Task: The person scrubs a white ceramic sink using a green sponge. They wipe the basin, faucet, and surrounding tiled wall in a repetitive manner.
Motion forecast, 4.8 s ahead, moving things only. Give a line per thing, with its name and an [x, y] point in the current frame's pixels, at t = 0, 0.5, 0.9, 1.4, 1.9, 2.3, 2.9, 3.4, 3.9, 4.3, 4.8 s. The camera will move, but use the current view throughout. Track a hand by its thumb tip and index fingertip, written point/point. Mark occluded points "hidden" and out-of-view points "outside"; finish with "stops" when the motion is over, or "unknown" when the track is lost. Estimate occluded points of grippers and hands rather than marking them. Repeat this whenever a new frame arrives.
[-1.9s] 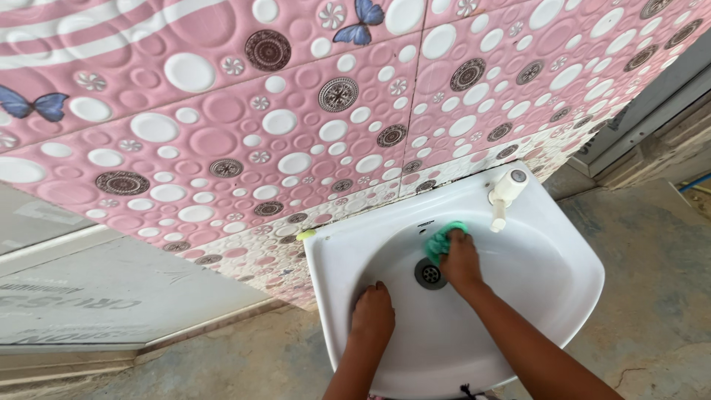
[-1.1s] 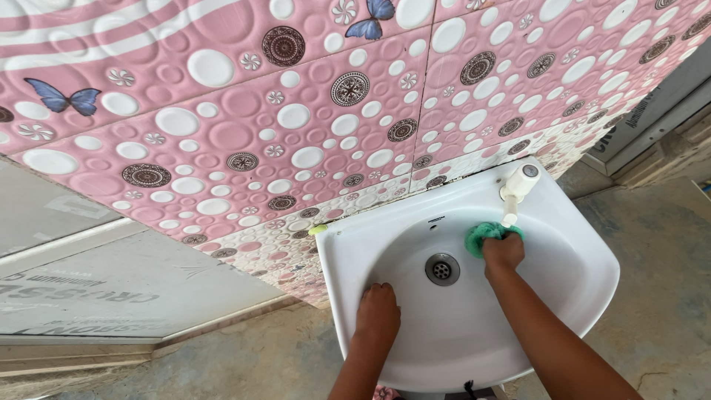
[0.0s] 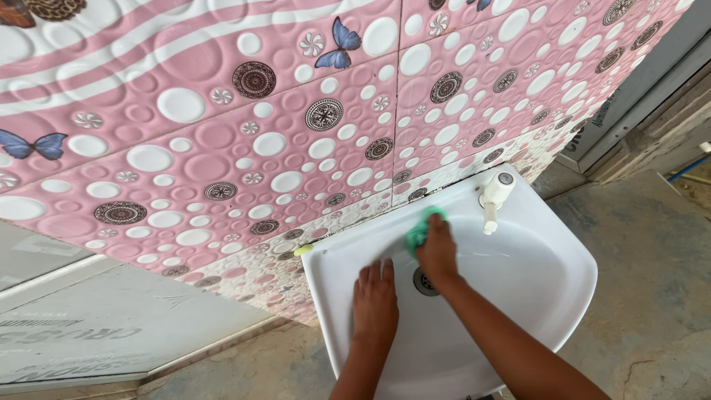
green sponge: [423, 229] [454, 223] [421, 221] [437, 210] [439, 203] [452, 198] [454, 200] [469, 195] [439, 202] [461, 198] [443, 211]
left hand: [384, 294]/[384, 259] [377, 285]/[370, 251] [380, 285]/[372, 251] [380, 287]/[373, 254] [380, 286]/[372, 254] [387, 288]/[380, 255] [414, 268]/[408, 234] [420, 265]/[415, 228] [440, 237]/[439, 221] [447, 235]/[443, 221] [438, 275]/[432, 244]
right hand: [422, 238]/[430, 217] [452, 242]/[457, 210] [430, 243]/[424, 217] [450, 216]/[448, 212] [434, 224]/[438, 207] [449, 210]/[469, 188] [445, 215]/[466, 192] [455, 215]/[460, 204] [440, 220]/[449, 204] [447, 217]/[457, 200] [433, 235]/[434, 216]

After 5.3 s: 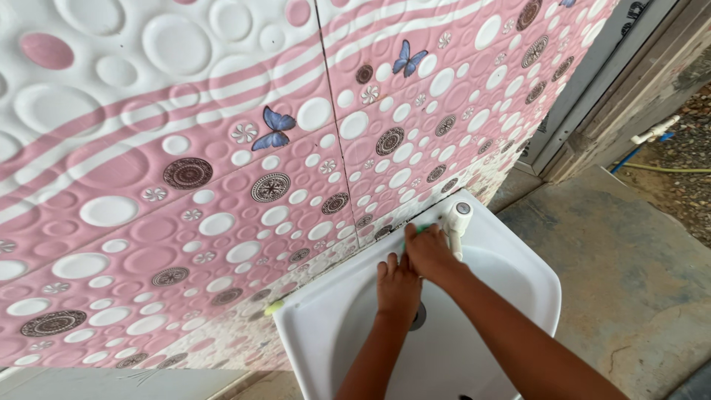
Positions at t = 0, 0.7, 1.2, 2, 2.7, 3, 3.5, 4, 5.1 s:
green sponge: [422, 230] [353, 280] [313, 342] [315, 345] [303, 319] [311, 343] [300, 303] [320, 356] [321, 361]
left hand: [416, 280]/[410, 262] [354, 323]/[347, 297] [311, 365]/[308, 341] [309, 375]/[306, 351] [301, 328]/[295, 321] [307, 362]/[301, 350] [295, 317]/[292, 311] [316, 372]/[311, 361] [315, 386]/[315, 378]
right hand: [414, 255]/[418, 237] [355, 306]/[354, 293] [328, 369]/[307, 336] [332, 363]/[307, 348] [307, 323]/[301, 315] [314, 351]/[311, 344] [303, 309]/[305, 305] [323, 367]/[323, 359] [334, 372]/[329, 373]

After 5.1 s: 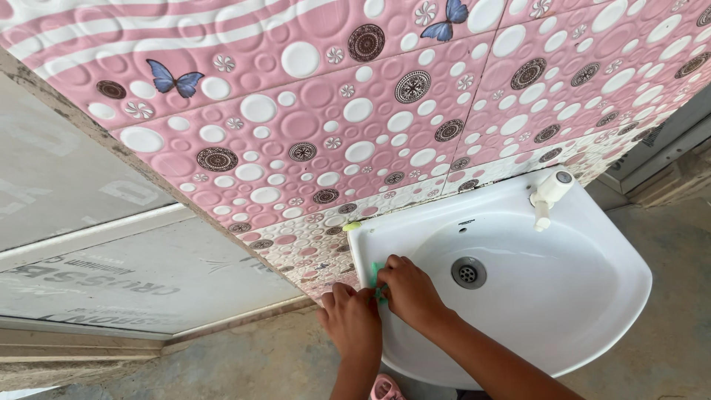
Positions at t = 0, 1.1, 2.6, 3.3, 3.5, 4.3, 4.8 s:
green sponge: [379, 279] [375, 268] [399, 216] [418, 213] [426, 211] [377, 217] [408, 210]
left hand: [370, 297]/[370, 291] [373, 305]/[369, 275] [403, 250]/[387, 224] [412, 246]/[405, 218] [423, 247]/[415, 216] [373, 237]/[368, 216] [402, 233]/[399, 224]
right hand: [389, 292]/[384, 291] [391, 279]/[381, 274] [399, 223]/[404, 215] [416, 217]/[424, 212] [426, 217]/[432, 211] [377, 217]/[380, 214] [408, 210]/[414, 207]

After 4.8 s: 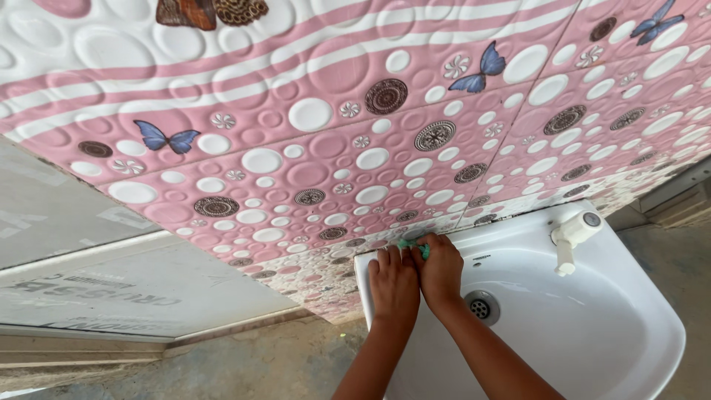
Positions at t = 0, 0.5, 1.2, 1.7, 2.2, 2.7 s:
green sponge: [414, 247] [361, 259] [346, 275] [371, 262] [360, 264] [412, 256]
left hand: [406, 271]/[403, 261] [369, 289]/[359, 264] [360, 285]/[339, 266] [374, 290]/[367, 261] [363, 275]/[361, 265] [397, 267]/[400, 245]
right hand: [414, 247]/[421, 245] [370, 265]/[371, 260] [363, 278]/[344, 267] [386, 283]/[371, 267] [381, 276]/[367, 271] [427, 267]/[413, 254]

